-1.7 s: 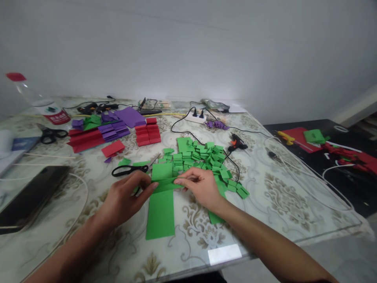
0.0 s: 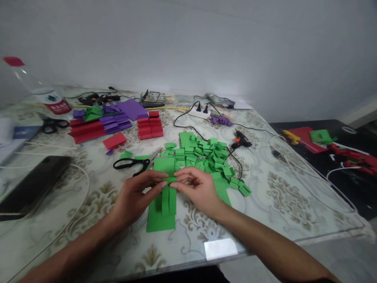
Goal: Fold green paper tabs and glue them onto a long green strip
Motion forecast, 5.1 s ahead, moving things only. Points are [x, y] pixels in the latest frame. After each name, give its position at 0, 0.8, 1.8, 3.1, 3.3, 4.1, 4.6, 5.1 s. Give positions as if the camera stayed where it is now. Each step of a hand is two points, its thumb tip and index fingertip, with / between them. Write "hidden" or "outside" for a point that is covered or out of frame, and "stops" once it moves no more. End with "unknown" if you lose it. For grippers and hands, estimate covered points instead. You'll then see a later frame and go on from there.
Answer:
green paper strip: [168, 197] [175, 197] [172, 190] [165, 182] [165, 183] [164, 181] stops
left hand: [165, 184]/[167, 179] [167, 186]/[168, 183] [167, 184]/[168, 188] [153, 175]/[152, 177] [162, 182]/[162, 178] [154, 177]/[155, 178] [152, 176]/[152, 176] [155, 173]/[153, 175]
right hand: [170, 186]/[174, 177] [170, 186]/[173, 182] [172, 187]/[168, 184] [175, 179]/[174, 176] [176, 182]/[175, 183] [174, 179]/[181, 182] [173, 181]/[174, 173] [173, 178]/[177, 176]

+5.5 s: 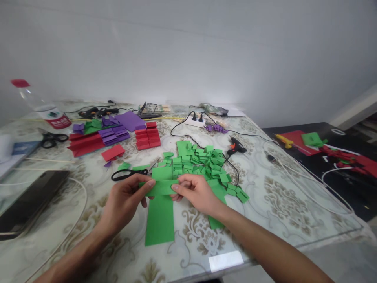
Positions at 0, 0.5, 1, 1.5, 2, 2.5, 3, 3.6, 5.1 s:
green paper strip: [163, 187] [165, 184] [163, 194] [160, 207] [160, 211] [159, 212] [158, 212] [159, 213] [158, 207]
left hand: [154, 181]/[152, 186] [157, 181]/[155, 186] [160, 187]/[159, 192] [166, 196]/[162, 205] [168, 198]/[163, 206] [165, 195]/[162, 202] [165, 193]/[162, 201] [165, 194]/[162, 202] [163, 189]/[161, 196]
right hand: [171, 186]/[175, 186] [172, 184]/[175, 183] [167, 192]/[171, 192] [167, 192]/[171, 194] [167, 192]/[172, 201] [166, 192]/[170, 197] [166, 191]/[169, 198] [209, 163]/[205, 156] [174, 179]/[176, 182]

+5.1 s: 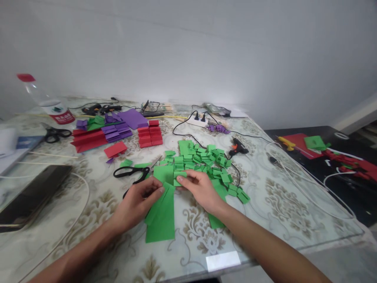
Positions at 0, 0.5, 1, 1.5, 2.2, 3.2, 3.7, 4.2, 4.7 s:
green paper strip: [159, 204] [157, 206] [163, 203] [165, 201] [164, 198] [166, 204] [165, 205] [169, 202] [164, 204]
left hand: [165, 187]/[162, 194] [164, 187]/[161, 194] [168, 190]/[163, 194] [166, 188]/[160, 191] [166, 188]/[166, 180] [166, 191]/[166, 185] [166, 191]/[167, 187] [168, 189]/[167, 183] [166, 190]/[166, 190]
right hand: [176, 177]/[178, 181] [177, 177]/[179, 176] [177, 185]/[175, 179] [173, 183]/[170, 181] [170, 190]/[171, 184] [171, 190]/[170, 185] [171, 191]/[170, 186] [172, 190]/[172, 184] [169, 192]/[171, 187]

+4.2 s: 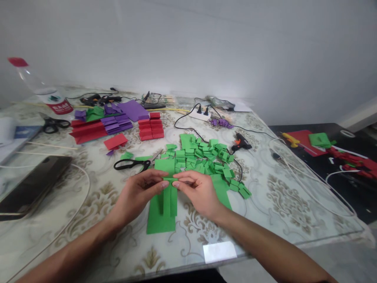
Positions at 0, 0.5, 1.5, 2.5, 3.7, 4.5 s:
green paper strip: [170, 196] [165, 197] [168, 186] [171, 173] [168, 175] [170, 173]
left hand: [169, 183]/[168, 177] [167, 183]/[167, 184] [163, 187]/[162, 187] [166, 182]/[163, 187] [165, 186]/[159, 191] [166, 187]/[159, 178]
right hand: [173, 183]/[173, 177] [171, 186]/[172, 180] [175, 184]/[171, 187] [171, 186]/[179, 170] [171, 187]/[175, 181] [172, 187]/[179, 174]

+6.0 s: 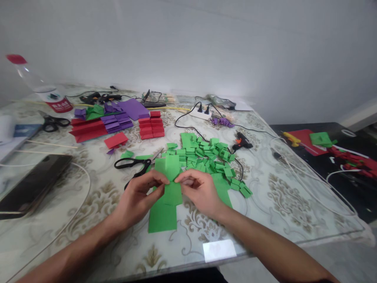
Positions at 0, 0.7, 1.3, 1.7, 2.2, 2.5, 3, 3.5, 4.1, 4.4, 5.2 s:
green paper strip: [173, 181] [173, 183] [172, 177] [173, 181] [173, 180] [168, 175] [166, 171] [171, 178] [172, 187] [176, 178] [180, 178]
left hand: [164, 185]/[167, 185] [164, 187]/[168, 188] [166, 185]/[168, 182] [163, 187]/[167, 186] [164, 188]/[168, 187] [163, 180]/[162, 181] [161, 177]/[160, 176] [167, 184]/[167, 182] [164, 184]/[170, 184] [171, 186]/[169, 181] [174, 188]/[172, 192]
right hand: [176, 187]/[176, 182] [178, 187]/[176, 185] [171, 188]/[176, 178] [177, 188]/[175, 184] [174, 187]/[174, 184] [171, 189]/[177, 176] [177, 179]/[178, 172] [176, 184]/[173, 182] [171, 188]/[179, 178] [174, 182]/[179, 180] [174, 179]/[174, 178]

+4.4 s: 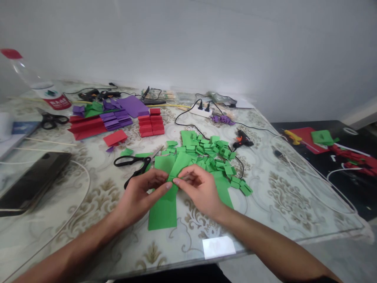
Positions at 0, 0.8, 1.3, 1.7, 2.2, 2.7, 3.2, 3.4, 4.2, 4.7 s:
green paper strip: [176, 176] [180, 176] [179, 174] [175, 174] [175, 175] [172, 178] [160, 171] [167, 180] [171, 181] [170, 190]
left hand: [170, 184]/[169, 179] [173, 186]/[171, 190] [172, 185]/[169, 193] [170, 182]/[167, 189] [168, 181]/[167, 183] [167, 183]/[166, 185] [157, 169]/[155, 174] [167, 175]/[166, 186] [167, 182]/[167, 178] [162, 181]/[166, 181]
right hand: [173, 180]/[179, 178] [174, 177]/[174, 176] [177, 176]/[195, 153] [173, 176]/[182, 186] [171, 180]/[182, 190] [171, 183]/[182, 190] [176, 175]/[177, 180] [169, 186]/[171, 175] [170, 184]/[182, 184] [175, 182]/[171, 180]

